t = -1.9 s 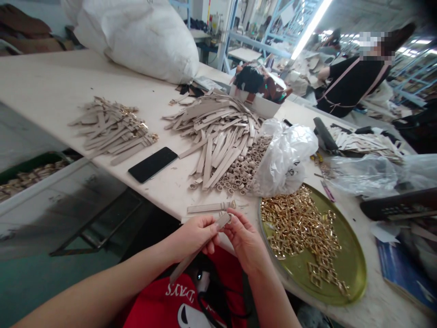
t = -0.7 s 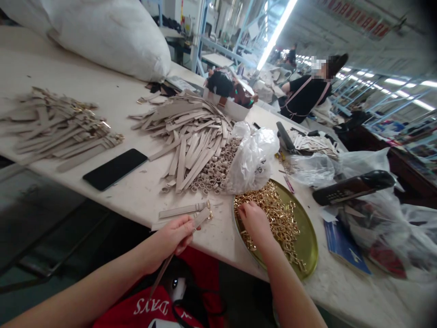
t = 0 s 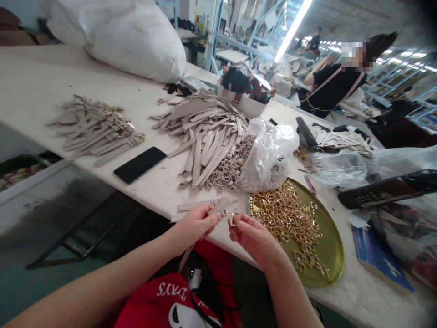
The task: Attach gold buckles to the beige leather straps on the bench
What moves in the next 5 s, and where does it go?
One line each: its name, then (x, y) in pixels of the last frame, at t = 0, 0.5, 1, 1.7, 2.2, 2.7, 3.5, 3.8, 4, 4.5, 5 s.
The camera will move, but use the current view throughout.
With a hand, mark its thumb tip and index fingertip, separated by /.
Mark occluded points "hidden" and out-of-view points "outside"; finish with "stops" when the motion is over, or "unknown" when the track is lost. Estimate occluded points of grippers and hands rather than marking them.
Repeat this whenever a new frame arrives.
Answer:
beige leather strap: (198, 230) (206, 226) (206, 239) (205, 241) (209, 239) (209, 240) (210, 207) (207, 204) (206, 205) (205, 216) (166, 211)
gold metal buckle: (232, 220) (216, 239) (217, 233) (218, 230) (204, 238) (200, 238) hidden hidden hidden hidden hidden
small beige keeper loop: hidden hidden hidden hidden hidden hidden hidden hidden (223, 188) (214, 213) (203, 199)
left hand: (224, 214)/(220, 220) (212, 234)/(211, 237) (207, 245)/(202, 253) (210, 249)/(206, 256) (209, 244)/(203, 250) (203, 243)/(195, 250) (208, 212)/(208, 214) (205, 205)/(203, 210) (205, 206)/(203, 211) (204, 219)/(202, 225) (177, 199)/(175, 204)
right hand: (237, 222)/(235, 224) (223, 232)/(218, 235) (219, 232)/(219, 229) (221, 231)/(219, 226) (213, 241)/(210, 237) (210, 247)/(208, 246) (223, 189)/(222, 190) (221, 190)/(220, 190) (221, 191)/(224, 191) (217, 209)/(217, 215) (204, 201)/(203, 200)

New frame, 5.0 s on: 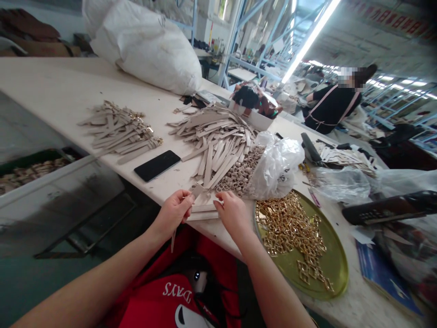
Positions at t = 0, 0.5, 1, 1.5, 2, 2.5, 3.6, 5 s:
beige leather strap: (186, 206) (191, 202) (211, 216) (218, 229) (210, 234) (218, 226) (221, 258) (217, 209)
gold metal buckle: hidden hidden hidden (214, 229) (217, 233) (222, 230) (234, 256) (225, 211)
small beige keeper loop: (216, 200) (215, 197) (219, 214) hidden hidden hidden hidden hidden
left hand: (196, 196)/(193, 201) (201, 198)/(198, 204) (213, 218)/(208, 223) (213, 233)/(218, 227) (217, 235)/(207, 234) (220, 234)/(215, 238) (226, 258)/(219, 259) (221, 204)/(215, 208)
right hand: (216, 202)/(216, 201) (214, 199)/(218, 200) (221, 213)/(221, 211) (222, 230)/(221, 228) (218, 236)/(213, 236) (226, 228)/(227, 230) (225, 252)/(223, 254) (228, 203)/(223, 203)

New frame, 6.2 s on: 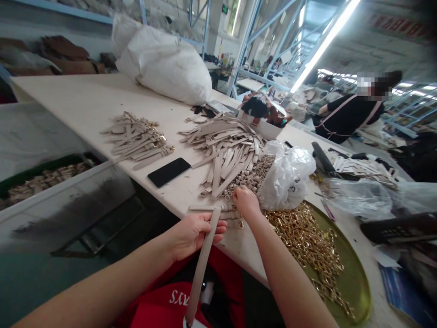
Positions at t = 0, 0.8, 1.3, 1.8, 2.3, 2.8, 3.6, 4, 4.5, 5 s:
beige leather strap: (204, 260) (208, 220) (196, 214) (192, 223) (203, 227) (190, 235) (211, 289) (231, 239) (236, 238) (230, 232)
small beige keeper loop: (234, 193) (245, 223) (244, 234) (239, 232) (244, 229) (239, 236) (252, 247) hidden hidden hidden
left hand: (218, 232)/(224, 221) (214, 211)/(215, 216) (211, 214)/(206, 212) (214, 223)/(210, 220) (223, 223)/(223, 223) (236, 234)/(235, 237) (230, 253)/(241, 251) (237, 241)/(237, 236) (241, 241)/(237, 253) (236, 236)/(235, 244)
right hand: (237, 195)/(236, 197) (248, 224)/(249, 226) (247, 235)/(247, 227) (243, 234)/(242, 233) (245, 231)/(240, 224) (236, 238)/(235, 236) (257, 245)/(253, 243) (242, 239)/(237, 237) (283, 223)/(281, 224) (279, 222)/(276, 226)

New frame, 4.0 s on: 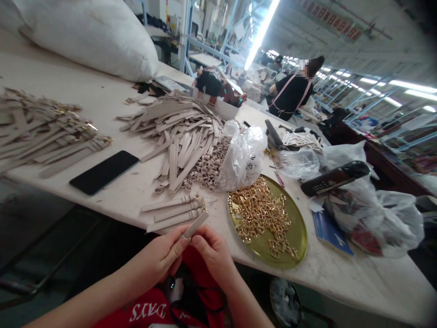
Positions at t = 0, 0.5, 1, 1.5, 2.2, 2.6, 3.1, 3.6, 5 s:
beige leather strap: (186, 237) (193, 233) (182, 231) (169, 244) (177, 231) (177, 238) (187, 241) (184, 246) (186, 216)
gold metal buckle: hidden hidden (236, 203) (191, 230) (191, 217) (197, 216) (184, 242) (181, 249) hidden
left hand: (191, 239)/(195, 230) (198, 236)/(195, 249) (189, 234)/(191, 242) (191, 232)/(189, 234) (193, 218)/(192, 221) (186, 222)/(189, 236) (184, 252)/(184, 257) (184, 253)/(178, 258) (188, 216)/(188, 223)
right hand: (198, 234)/(193, 232) (243, 201)/(241, 203) (236, 204)/(234, 207) (190, 239)/(191, 236) (193, 220)/(191, 221) (199, 221)/(198, 222) (186, 245)/(187, 240) (190, 240)/(187, 248) (213, 198)/(214, 198)

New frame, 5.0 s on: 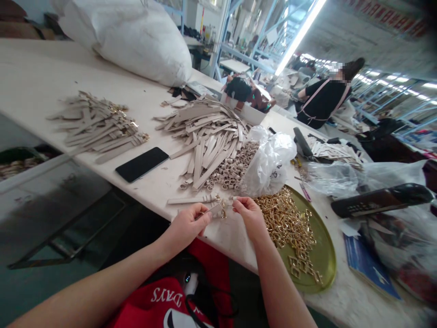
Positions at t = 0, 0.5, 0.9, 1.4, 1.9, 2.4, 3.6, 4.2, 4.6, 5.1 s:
beige leather strap: (210, 213) (214, 224) (214, 236) (214, 232) (211, 236) (205, 245) (211, 243) (207, 264) (206, 262) (208, 238)
gold metal buckle: hidden hidden hidden hidden (213, 238) (212, 242) (225, 246) (218, 261) (223, 260) (218, 238)
small beige keeper loop: (234, 200) (226, 218) (223, 234) (218, 232) hidden hidden hidden hidden hidden hidden
left hand: (213, 214)/(211, 221) (219, 221)/(214, 228) (213, 236)/(208, 243) (209, 236)/(205, 243) (210, 242)/(216, 239) (210, 245)/(207, 236) (214, 244)/(214, 245) (212, 263)/(214, 259) (211, 263)/(201, 276) (213, 241)/(206, 254)
right hand: (235, 200)/(235, 200) (230, 218)/(228, 212) (225, 229)/(222, 226) (220, 234)/(218, 227) (217, 237)/(218, 230) (218, 244)/(212, 240) (216, 243)/(213, 242) (213, 260)/(209, 263) (214, 259)/(211, 259) (211, 239)/(206, 230)

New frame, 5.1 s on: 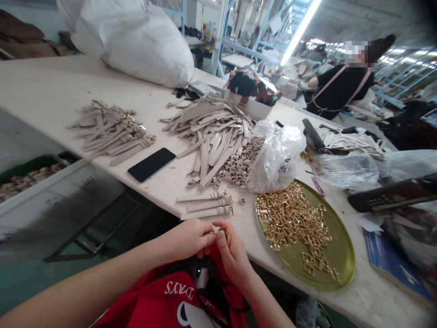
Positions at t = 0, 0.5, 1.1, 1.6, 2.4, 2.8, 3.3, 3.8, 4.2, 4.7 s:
beige leather strap: (216, 232) (205, 202) (203, 217) stops
beige leather strap: hidden (206, 157) (204, 156) (176, 204) (213, 231) (208, 212) (201, 228) (202, 258) (204, 261) (217, 223)
gold metal buckle: (226, 233) (224, 200) (230, 210) (230, 210) hidden hidden hidden hidden hidden hidden
gold metal buckle: hidden hidden hidden hidden hidden hidden hidden hidden (267, 201) (237, 217)
small beige keeper loop: hidden hidden hidden (243, 204) (234, 218) hidden hidden hidden hidden hidden
left hand: (221, 236)/(215, 249) (212, 179)/(206, 177) (205, 178)/(204, 179) (206, 170)/(198, 171) (225, 228)/(227, 226) (220, 205)/(222, 212) (216, 211)/(218, 214) (223, 237)/(224, 240) (225, 240)/(223, 245) (234, 216)/(230, 220)
right hand: (219, 234)/(214, 225) (223, 197)/(223, 190) (243, 201)/(243, 199) (246, 202)/(243, 200) (232, 218)/(230, 218) (236, 194)/(232, 192) (242, 193)/(241, 191) (284, 208)/(282, 210) (266, 205)/(269, 208) (241, 215)/(237, 221)

